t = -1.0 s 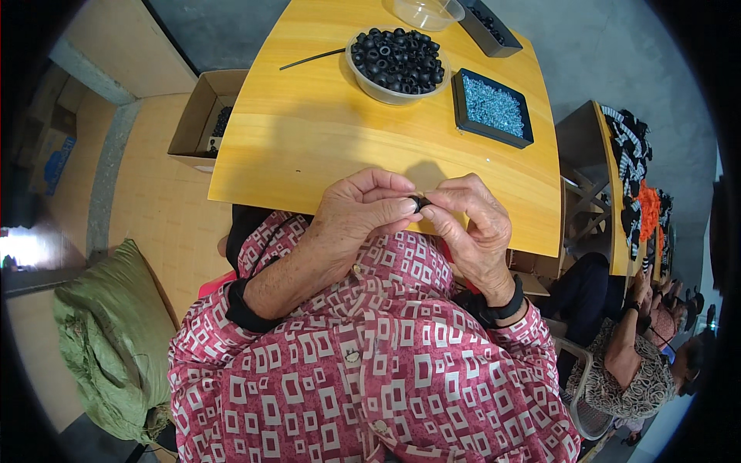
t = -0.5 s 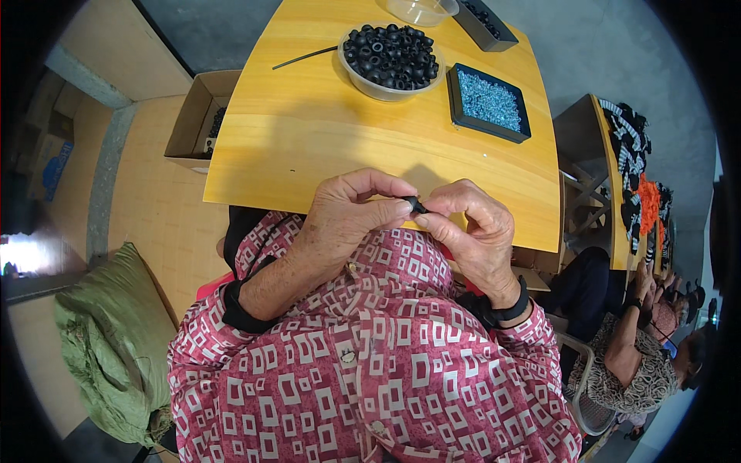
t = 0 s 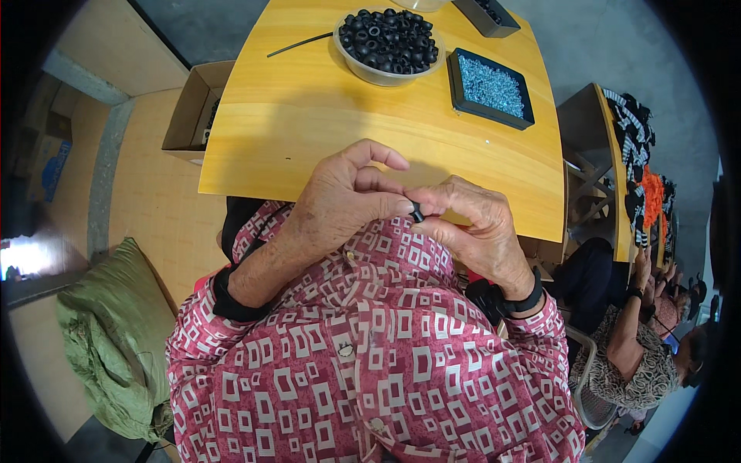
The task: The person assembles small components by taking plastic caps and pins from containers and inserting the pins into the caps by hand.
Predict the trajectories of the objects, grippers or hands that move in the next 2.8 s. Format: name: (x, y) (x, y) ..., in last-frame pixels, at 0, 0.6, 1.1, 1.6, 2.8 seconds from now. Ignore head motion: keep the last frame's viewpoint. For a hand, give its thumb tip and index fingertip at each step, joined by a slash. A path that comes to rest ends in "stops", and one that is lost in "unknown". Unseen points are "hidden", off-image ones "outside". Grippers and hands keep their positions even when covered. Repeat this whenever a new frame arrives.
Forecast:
black plastic cap: (416, 212) (415, 197) (409, 198) (405, 193) (409, 203)
left hand: (406, 205)/(406, 171) (404, 192)/(403, 185) (402, 199)/(400, 191) (398, 191)/(396, 185) (404, 200)/(399, 196)
right hand: (418, 229)/(418, 202) (409, 218)/(415, 190) (412, 215)/(413, 190) (403, 215)/(404, 191) (406, 216)/(416, 205)

